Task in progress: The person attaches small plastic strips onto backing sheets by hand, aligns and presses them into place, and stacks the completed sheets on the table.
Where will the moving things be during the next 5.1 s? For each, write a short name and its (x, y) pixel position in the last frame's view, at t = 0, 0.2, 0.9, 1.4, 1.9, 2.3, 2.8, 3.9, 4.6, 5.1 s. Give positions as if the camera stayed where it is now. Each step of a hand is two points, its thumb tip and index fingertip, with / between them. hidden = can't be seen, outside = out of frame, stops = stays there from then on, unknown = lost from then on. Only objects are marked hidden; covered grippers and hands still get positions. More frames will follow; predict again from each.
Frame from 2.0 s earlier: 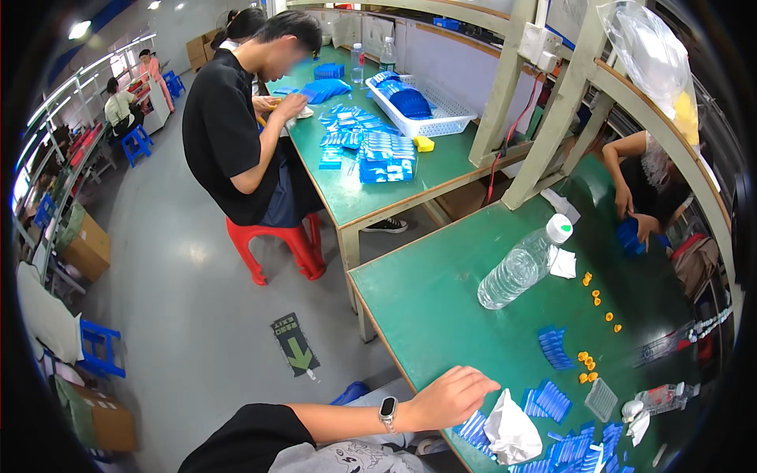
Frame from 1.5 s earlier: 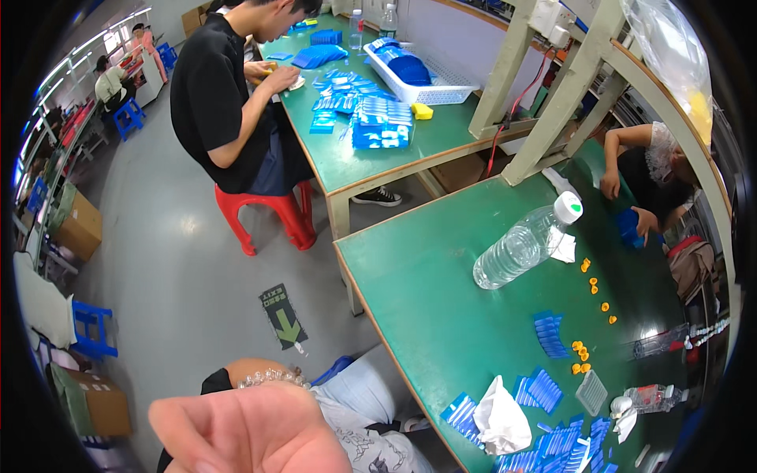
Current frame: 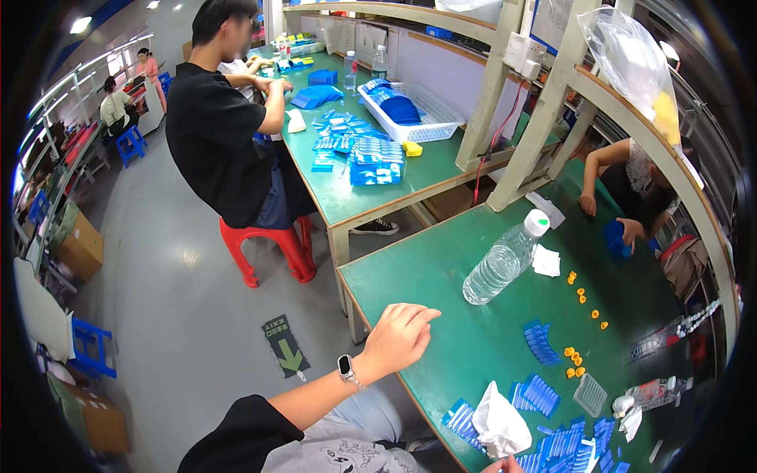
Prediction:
crumpled white cloth: (500, 422) (500, 422) (500, 422) (507, 419) (480, 355) stops
blue backing sheet with strips: (541, 394) (541, 394) (541, 394) (541, 394) (535, 397) (533, 426) (530, 434) (526, 402) (523, 422) (529, 420)
blue backing sheet with strips: (520, 399) (520, 399) (520, 399) (520, 399) (520, 399) (520, 399) (520, 399) (527, 398) (526, 421) (534, 419)
left hand: (426, 327)/(436, 313) (428, 329)/(438, 317) (507, 407)/(520, 402) (484, 407)/(510, 405) (481, 381)/(507, 356) (529, 429)/(566, 395) (521, 439)/(550, 397) (509, 415)/(535, 379) (501, 417)/(536, 401) (518, 417)/(522, 408)
right hand: (497, 462)/(509, 458) (496, 466)/(507, 462) outside/(554, 471) (540, 439)/(546, 430) (533, 422)/(557, 395) (522, 449)/(552, 419) (516, 447)/(555, 418) (532, 414)/(547, 400) (522, 435)/(534, 419) (529, 428)/(532, 422)

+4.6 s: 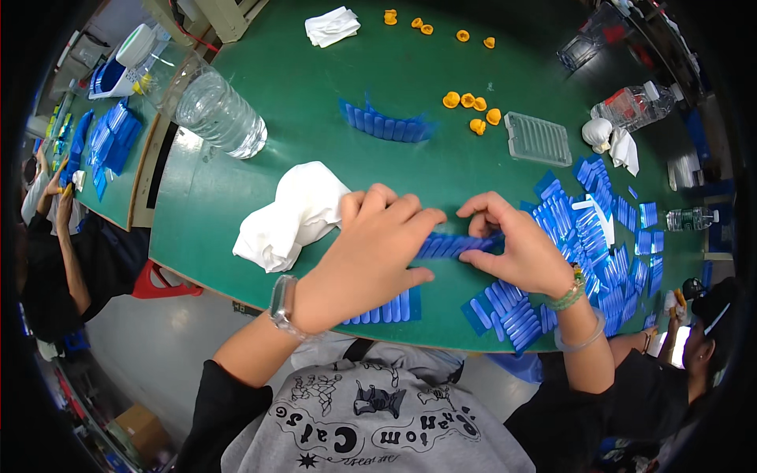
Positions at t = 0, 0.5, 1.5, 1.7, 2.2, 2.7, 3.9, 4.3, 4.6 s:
blue backing sheet with strips: (452, 245) (457, 241) (434, 231) (434, 222) (434, 222) (434, 222) (434, 222) (434, 222) hidden
blue backing sheet with strips: (452, 245) (457, 239) (432, 225) (427, 227) (427, 227) (427, 227) hidden hidden hidden
blue backing sheet with strips: (384, 309) (384, 309) (384, 309) (394, 305) (389, 306) (408, 294) (438, 243) (418, 225) (418, 225)
left hand: (414, 256)/(442, 208) (431, 249)/(427, 231) (385, 321)/(384, 267) (384, 328)/(388, 287) (402, 315)/(400, 257) (403, 320)/(392, 250) (409, 255)/(410, 209) (493, 322)/(496, 269) (508, 293)/(513, 259)
right hand: (468, 261)/(469, 228) (463, 253)/(465, 237) (463, 249)/(469, 209) (438, 279)/(430, 235) (416, 329)/(416, 241) (427, 322)/(460, 223) (534, 270)/(544, 236) (518, 297)/(509, 258) (524, 292)/(529, 264)

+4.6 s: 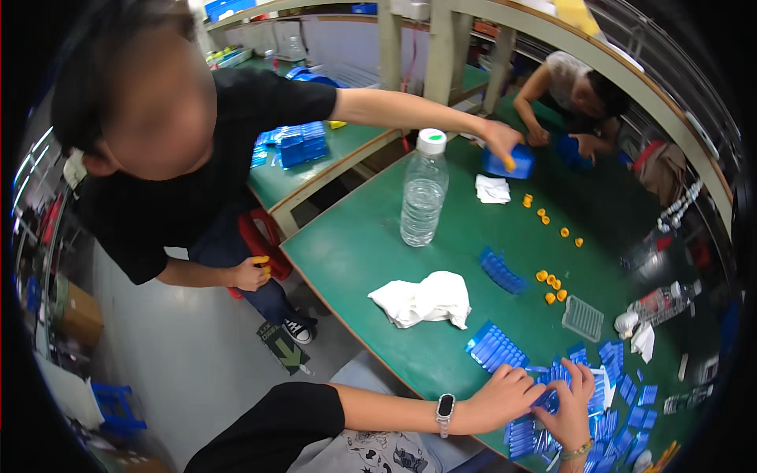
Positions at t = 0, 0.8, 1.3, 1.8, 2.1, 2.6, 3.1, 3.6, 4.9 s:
blue backing sheet with strips: (544, 393) (566, 373) (552, 352) (542, 352) (545, 349) (541, 365) (533, 370) (528, 368) (525, 363)
left hand: (526, 409)/(540, 384) (541, 392)/(539, 382) (535, 374)/(531, 361) (532, 375)/(530, 359) (524, 380)/(524, 363) (514, 387)/(519, 373) (509, 381)/(498, 379) (499, 379)/(489, 378) (499, 348)/(498, 347)
right hand: (536, 414)/(548, 392) (546, 397)/(573, 357) (543, 384)/(577, 326) (531, 385)/(582, 328) (522, 386)/(569, 335) (511, 397)/(559, 348) (516, 391)/(554, 348) (510, 386)/(545, 347) (614, 362)/(615, 355)

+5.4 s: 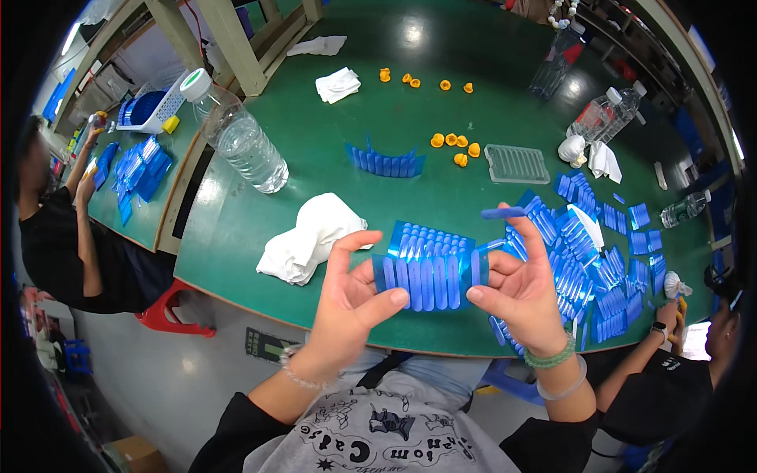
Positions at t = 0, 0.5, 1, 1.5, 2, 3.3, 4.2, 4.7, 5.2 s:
blue backing sheet with strips: (431, 281) (428, 291) (451, 246) (478, 244) (478, 244) (462, 251) (420, 338) (419, 279) (424, 260)
small blue plastic strip: (503, 213) (491, 257) (512, 262) (486, 262) (482, 260) (462, 258) hidden hidden hidden
left hand: (406, 289)/(389, 239) (420, 300)/(427, 239) (443, 272)/(436, 217) (470, 284)/(459, 219) (465, 277)/(458, 223) (448, 278)/(442, 229) (410, 349)/(397, 294) (386, 277)/(373, 243) (421, 314)/(440, 292)
right hand: (475, 296)/(499, 210) (492, 295)/(488, 246) (511, 266)/(514, 249) (488, 270)/(498, 271) (481, 271)/(492, 263) (484, 244)/(483, 203) (436, 343)/(434, 312) (462, 291)/(467, 245) (540, 339)/(551, 324)

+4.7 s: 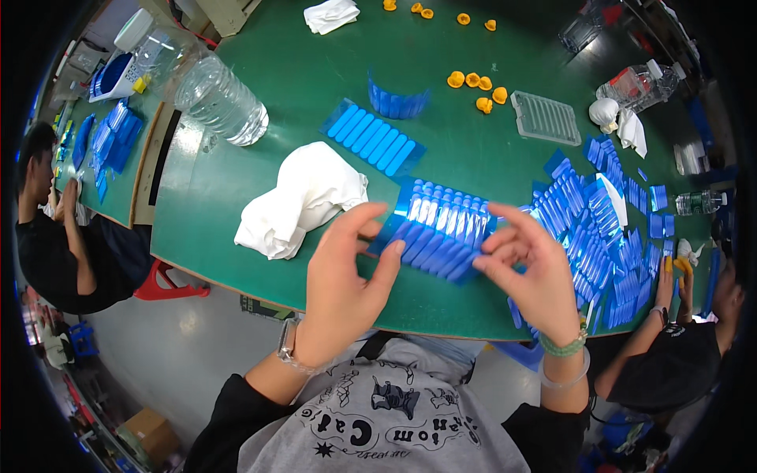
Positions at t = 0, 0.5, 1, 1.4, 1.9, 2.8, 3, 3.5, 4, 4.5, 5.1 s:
blue backing sheet with strips: (432, 248) (435, 223) stops
blue backing sheet with strips: (534, 301) (534, 301) (534, 301) (519, 313) (467, 333) (436, 305) (443, 304) (437, 327) (488, 253) stops
small blue plastic strip: hidden (513, 313) (506, 309) (517, 347) (528, 318) (485, 254) (490, 231) (538, 250) (494, 295) (491, 290) (486, 288)
left hand: (392, 247)/(376, 207) (433, 292)/(459, 269) (484, 341)/(499, 288) (459, 347)/(487, 310) (432, 342)/(451, 331) (419, 311)/(436, 311) (413, 325)/(417, 304) (411, 341)/(455, 307) (461, 317)/(477, 241) (473, 326)/(486, 245) (469, 306)/(477, 236)
right hand: (482, 267)/(490, 211) (558, 322)/(571, 308) (496, 344)/(512, 324) (517, 358)/(523, 351) (527, 342)/(545, 321) (455, 345)/(507, 265) (468, 326)/(512, 236) (530, 273)/(564, 210) (519, 285)/(557, 230) (517, 285)/(567, 229) (507, 290)/(569, 231)

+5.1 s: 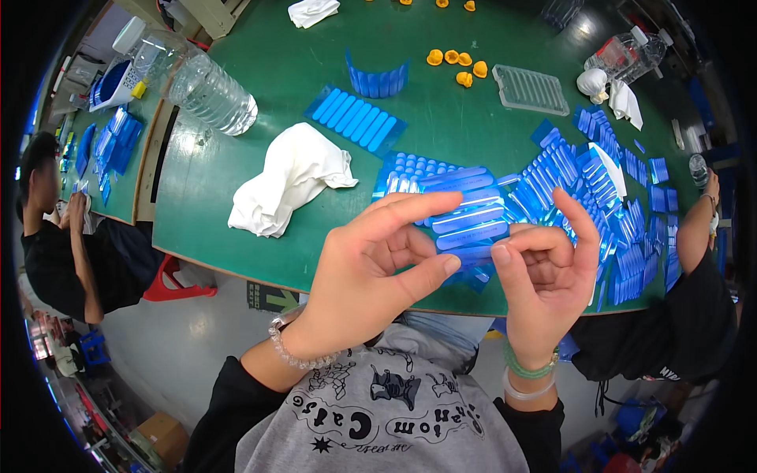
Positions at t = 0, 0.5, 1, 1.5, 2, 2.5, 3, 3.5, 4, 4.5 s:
blue backing sheet with strips: (466, 216) (458, 212) (451, 224) (442, 224) (438, 238) (415, 289) (423, 244) (414, 208) (414, 208) hidden
blue backing sheet with strips: (355, 121) (355, 121) (355, 121) (355, 121) (355, 121) (355, 121) (355, 121) (355, 121) (380, 121) (442, 238)
left hand: (451, 271)/(454, 198) (442, 255)/(442, 190) (447, 269)/(417, 176) (431, 255)/(381, 170) (422, 264)/(379, 181) (412, 292)/(374, 221) (393, 283)/(365, 191) (336, 210)/(338, 177) (318, 227)/(310, 190) (443, 268)/(433, 152)
right hand: (492, 255)/(555, 189) (520, 218)/(550, 162) (462, 256)/(487, 181) (441, 257)/(466, 185) (439, 239)/(473, 166) (435, 301)/(457, 227) (471, 234)/(475, 214) (449, 175)/(433, 147) (426, 126)/(421, 123) (458, 261)/(453, 174)

